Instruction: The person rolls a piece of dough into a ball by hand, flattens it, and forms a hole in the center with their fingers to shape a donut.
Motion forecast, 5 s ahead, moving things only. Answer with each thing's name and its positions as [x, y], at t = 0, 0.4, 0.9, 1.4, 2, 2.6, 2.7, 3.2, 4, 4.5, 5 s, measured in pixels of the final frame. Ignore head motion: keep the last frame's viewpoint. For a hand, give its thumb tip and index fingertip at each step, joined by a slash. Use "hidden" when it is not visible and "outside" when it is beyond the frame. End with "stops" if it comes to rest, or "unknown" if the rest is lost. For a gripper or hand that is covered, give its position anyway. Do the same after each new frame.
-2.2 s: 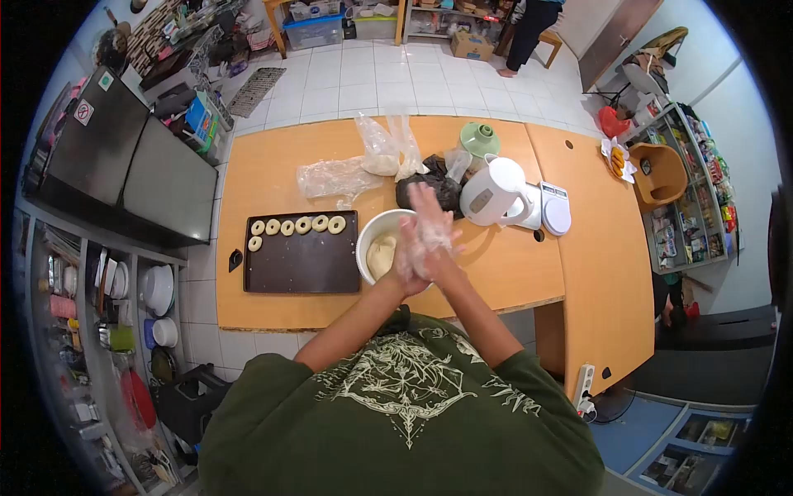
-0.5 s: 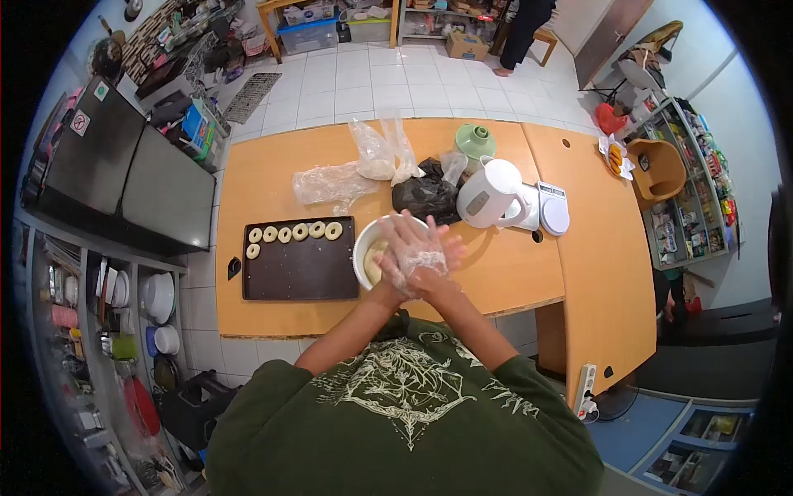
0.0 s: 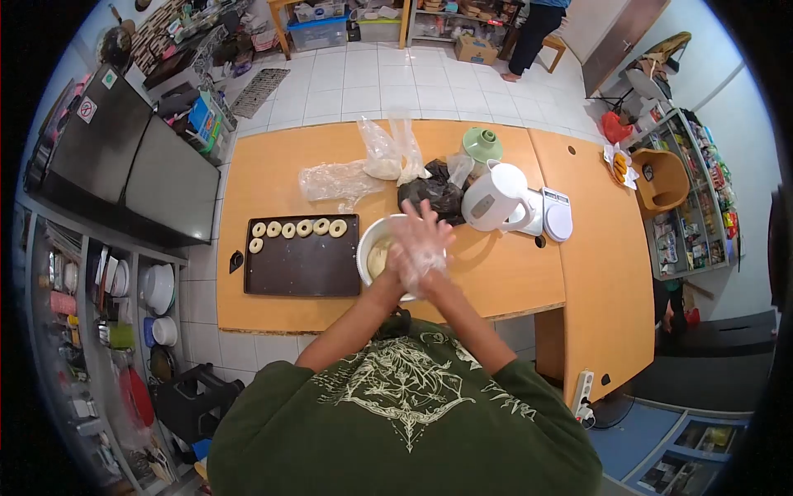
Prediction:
left hand: [399, 219]/[436, 212] [394, 216]/[432, 208] [373, 212]/[433, 208] [387, 210]/[439, 211] [387, 220]/[437, 210] [370, 217]/[430, 223] [380, 222]/[439, 228] [383, 216]/[438, 213] [379, 210]/[409, 200] [367, 205]/[419, 203] [361, 228]/[415, 211]

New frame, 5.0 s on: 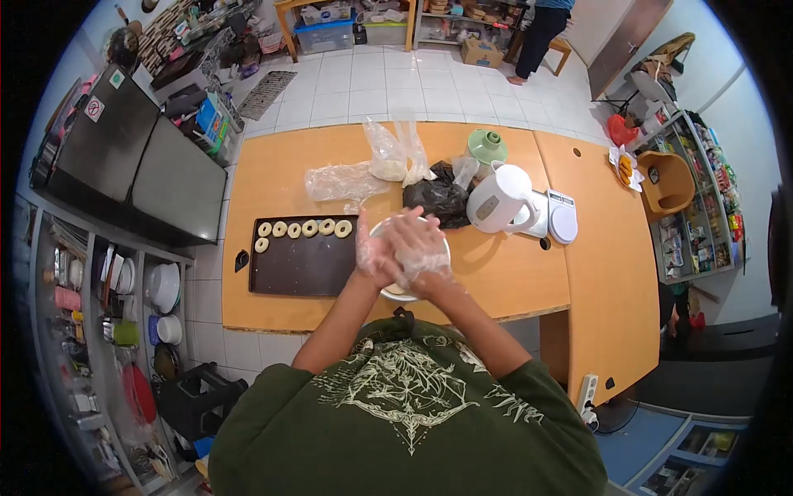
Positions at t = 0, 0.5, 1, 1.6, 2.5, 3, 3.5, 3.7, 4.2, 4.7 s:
left hand: [365, 227]/[418, 211] [363, 220]/[419, 206] [370, 228]/[435, 223] [368, 215]/[418, 208] [372, 212]/[425, 204] [372, 215]/[424, 206] [368, 216]/[419, 204] [365, 218]/[415, 205] [366, 217]/[417, 206] [378, 218]/[431, 212]
right hand: [379, 262]/[388, 224] [386, 247]/[397, 210] [367, 270]/[372, 235] [390, 253]/[392, 219] [396, 287]/[403, 248] [396, 284]/[403, 248] [392, 292]/[395, 259] [391, 291]/[395, 260] [398, 287]/[403, 251] [399, 286]/[405, 253]

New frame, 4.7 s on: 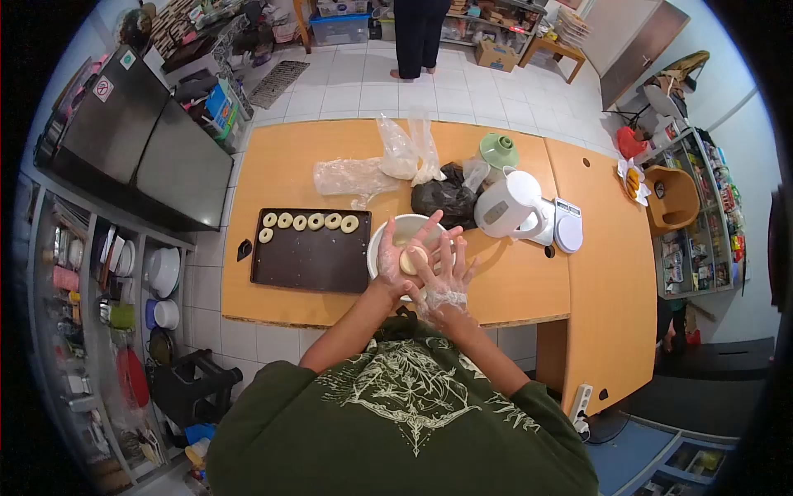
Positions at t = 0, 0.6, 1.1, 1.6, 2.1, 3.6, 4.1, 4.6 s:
left hand: [389, 217]/[442, 214] [380, 216]/[434, 208] [379, 215]/[434, 207] [380, 214]/[437, 208] [380, 217]/[436, 213] [375, 215]/[432, 209] [378, 217]/[435, 213] [371, 217]/[429, 207]

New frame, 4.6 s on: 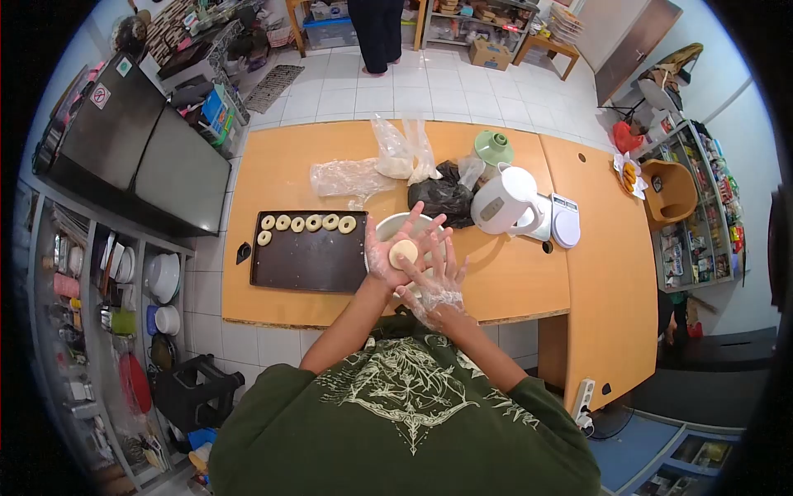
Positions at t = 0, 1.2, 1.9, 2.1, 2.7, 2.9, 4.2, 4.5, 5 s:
right hand: [398, 293]/[402, 262] [407, 283]/[414, 249] [404, 287]/[414, 257] [401, 287]/[413, 257] [400, 290]/[413, 263] [399, 295]/[413, 266] [395, 289]/[409, 251] stops

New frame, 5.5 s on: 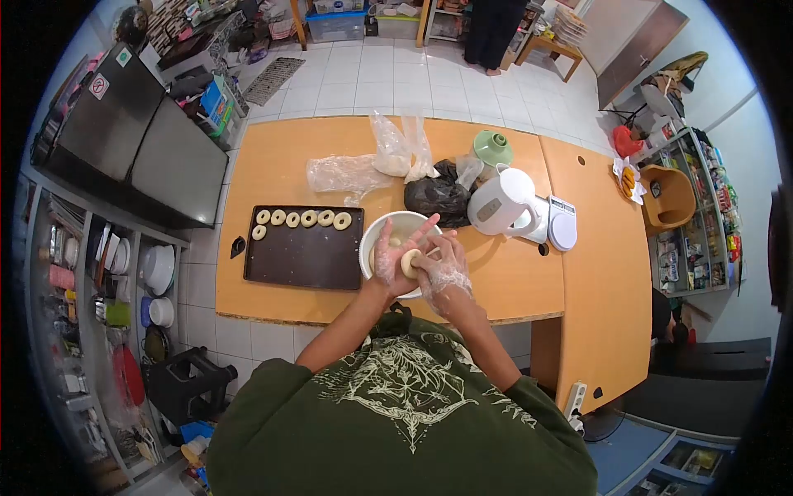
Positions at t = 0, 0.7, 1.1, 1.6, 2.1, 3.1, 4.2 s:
small piece of pale dough: [413, 263] [412, 259] [414, 245] [409, 248] [412, 254] [415, 239] [412, 249]
left hand: [385, 217]/[439, 218] [390, 220]/[425, 226] [410, 250]/[412, 249] [397, 245]/[405, 242] [403, 250]/[410, 246] [403, 244]/[414, 239] [395, 243]/[405, 239]
right hand: [416, 279]/[413, 264] [418, 257]/[420, 252] [421, 245]/[424, 233] [420, 247]/[423, 237] [424, 248]/[423, 237] [430, 236]/[423, 236] [427, 241]/[425, 243]

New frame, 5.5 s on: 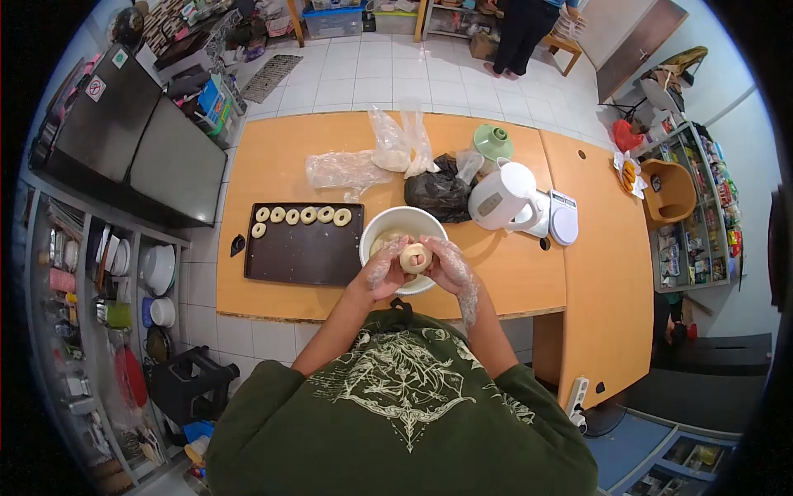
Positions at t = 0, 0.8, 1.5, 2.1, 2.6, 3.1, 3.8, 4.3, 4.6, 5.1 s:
small piece of pale dough: [415, 258] [410, 240] [414, 254] [418, 256] [412, 251] [416, 254] [416, 263] [412, 253] [413, 244] [414, 254]

